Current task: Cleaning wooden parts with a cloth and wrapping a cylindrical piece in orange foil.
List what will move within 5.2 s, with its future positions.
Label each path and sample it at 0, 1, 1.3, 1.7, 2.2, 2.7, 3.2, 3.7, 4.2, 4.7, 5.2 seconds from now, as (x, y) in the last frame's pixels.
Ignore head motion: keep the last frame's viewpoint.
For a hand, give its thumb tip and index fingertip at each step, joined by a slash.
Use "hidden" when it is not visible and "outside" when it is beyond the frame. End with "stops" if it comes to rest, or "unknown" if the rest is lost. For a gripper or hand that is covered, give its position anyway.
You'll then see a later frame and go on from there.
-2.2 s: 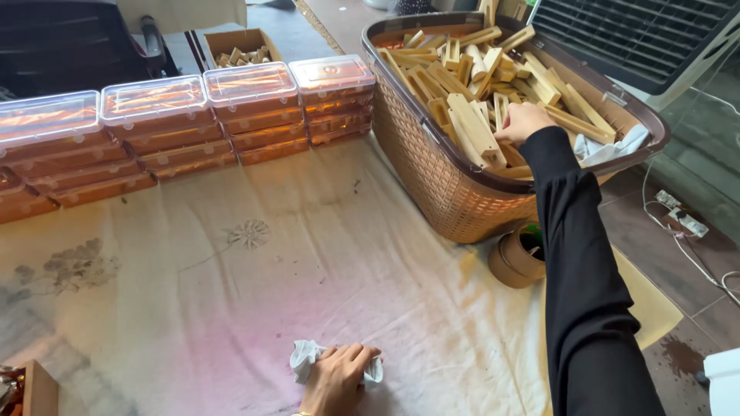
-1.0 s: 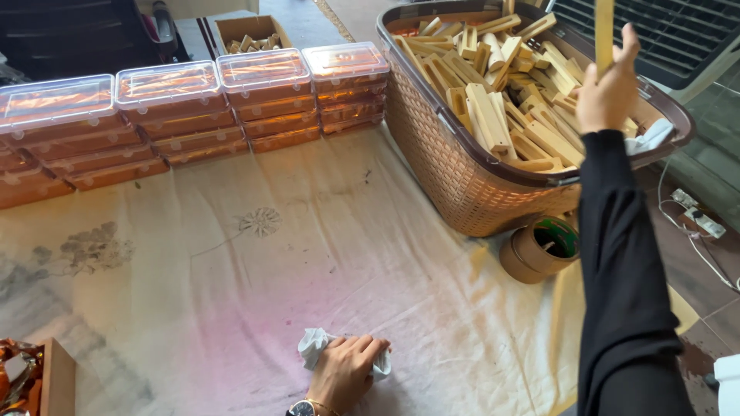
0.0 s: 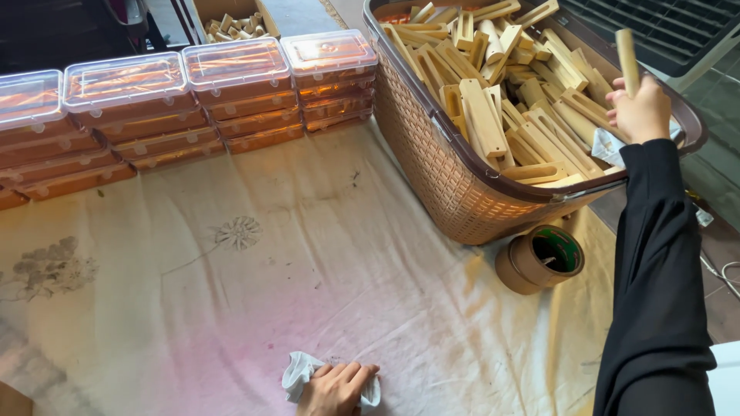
small white cloth: (308, 374) (310, 370) (301, 380) (286, 400) (223, 407) (307, 330) (296, 348) (294, 328) (288, 310) (267, 349) (243, 366)
rounded slotted wooden handle: (628, 65) (652, 52) (457, 174) (238, 384) (245, 381) (267, 344) (251, 353) (258, 328) (274, 336) (278, 325) (279, 320)
slotted wooden handle: hidden (639, 50) (449, 150) (237, 346) (228, 324) stops
left hand: (360, 383)/(372, 369) (356, 389)/(373, 366) (354, 393)/(368, 377) (341, 411)/(355, 391) (216, 403)/(210, 342) (255, 355)/(234, 325) (218, 364)/(196, 340) (251, 368)/(227, 363) (259, 375)/(238, 363) (253, 372)/(234, 360) (252, 372)/(234, 359)
right hand: (622, 85)/(621, 82) (627, 85)/(652, 73) (474, 160)/(468, 139) (253, 365)/(228, 303) outside/(249, 354) (331, 322)/(307, 314) (305, 348)/(289, 334) (304, 338)/(295, 311) (307, 316)/(286, 304) (286, 343)/(262, 333) (277, 359)/(254, 352)

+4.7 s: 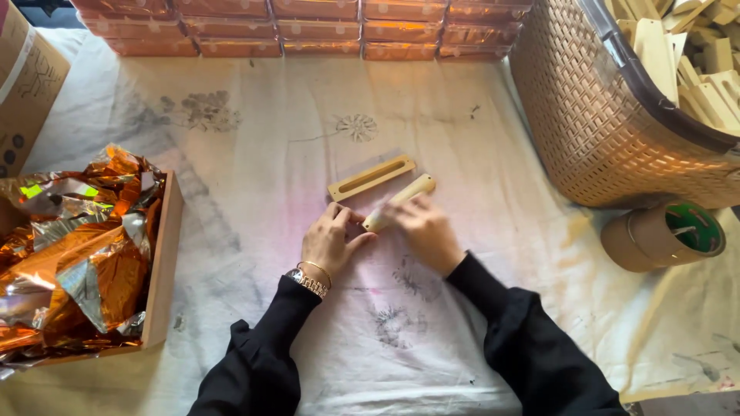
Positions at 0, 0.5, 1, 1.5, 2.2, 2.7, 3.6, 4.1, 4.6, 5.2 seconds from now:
small white cloth: (390, 215) (367, 223) (367, 222) (371, 220) (404, 193) (412, 187) (369, 219) (369, 217) (372, 217) (399, 196)
right hand: (406, 215)/(390, 200) (395, 227)/(379, 215) (382, 232)/(372, 216) (390, 228)/(374, 212) (419, 204)/(403, 193) (423, 201)/(409, 184) (386, 238)/(364, 220) (385, 230)/(366, 216) (390, 227)/(367, 213) (411, 213)/(396, 198)

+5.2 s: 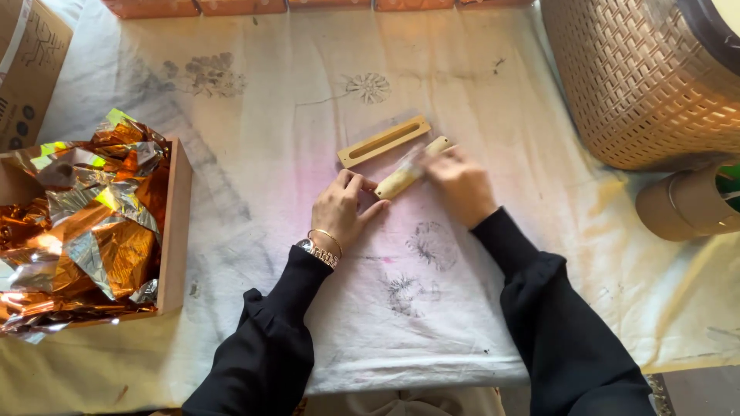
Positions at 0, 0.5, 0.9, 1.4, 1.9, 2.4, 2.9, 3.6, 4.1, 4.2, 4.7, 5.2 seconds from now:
small white cloth: (415, 163) (416, 158) (382, 189) (379, 187) (377, 186) (380, 189) (427, 149) (366, 247) (360, 270) (367, 258) (362, 270) (368, 263)
right hand: (428, 181)/(412, 165) (428, 171)/(409, 160) (403, 199)/(382, 180) (403, 199)/(378, 182) (402, 201)/(376, 182) (405, 198)/(385, 180) (441, 165)/(424, 144) (364, 267)/(342, 264) (355, 288)/(324, 299) (356, 282)/(335, 281) (350, 290)/(323, 299) (358, 283)/(333, 295)

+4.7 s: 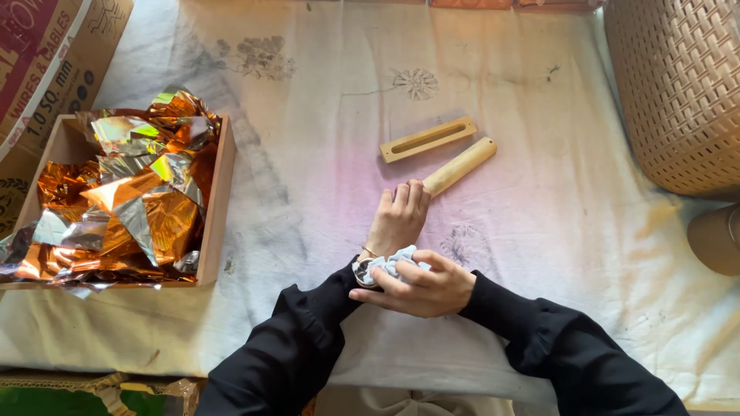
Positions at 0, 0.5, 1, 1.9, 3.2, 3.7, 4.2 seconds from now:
small white cloth: (392, 265) (398, 258) (451, 168) (439, 175) (430, 182) (422, 185) (421, 185)
right hand: (377, 283)/(350, 289) (386, 277)/(361, 286) (462, 181)/(448, 165) (460, 191)/(439, 170) (452, 198)/(433, 178) (447, 198)/(427, 175) (445, 198)/(423, 178)

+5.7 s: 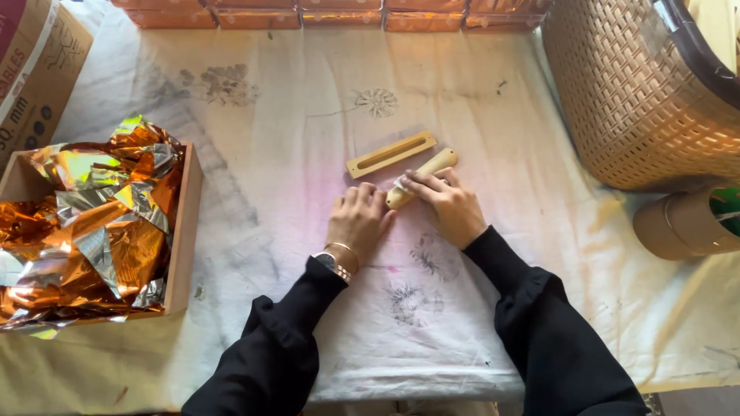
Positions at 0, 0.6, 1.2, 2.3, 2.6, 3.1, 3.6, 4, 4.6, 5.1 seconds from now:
small white cloth: (404, 184) (417, 173) (433, 160) (441, 160) (391, 194) (391, 195) (391, 194) (390, 196) (398, 197) (422, 179)
right hand: (422, 194)/(406, 177) (434, 184)/(418, 169) (449, 173)/(434, 154) (449, 178)/(437, 161) (416, 206)/(395, 187) (418, 202)/(400, 188) (417, 203)/(404, 188) (411, 209)/(400, 186) (415, 204)/(399, 183) (436, 193)/(420, 178)

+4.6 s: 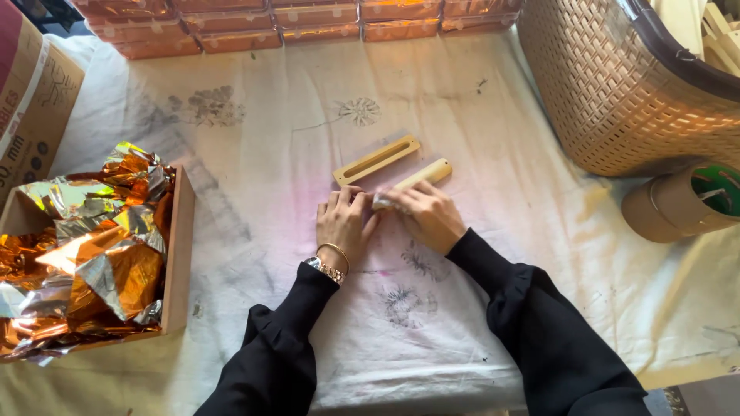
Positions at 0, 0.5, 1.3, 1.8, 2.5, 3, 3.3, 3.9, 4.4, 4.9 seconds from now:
small white cloth: (383, 201) (405, 181) (387, 186) (399, 178) (373, 199) (372, 199) (419, 168) (417, 166) (414, 168) (427, 162)
left hand: (376, 214)/(366, 197) (374, 212)/(376, 205) (375, 216)/(357, 184) (377, 216)/(361, 187) stops
right hand: (400, 206)/(382, 188) (420, 194)/(403, 181) (412, 199)/(387, 181) (420, 195)/(394, 176) (396, 214)/(371, 190) (397, 212)/(370, 193) (435, 187)/(416, 160) (436, 186)/(413, 161) (432, 190)/(411, 162) (438, 175)/(419, 162)

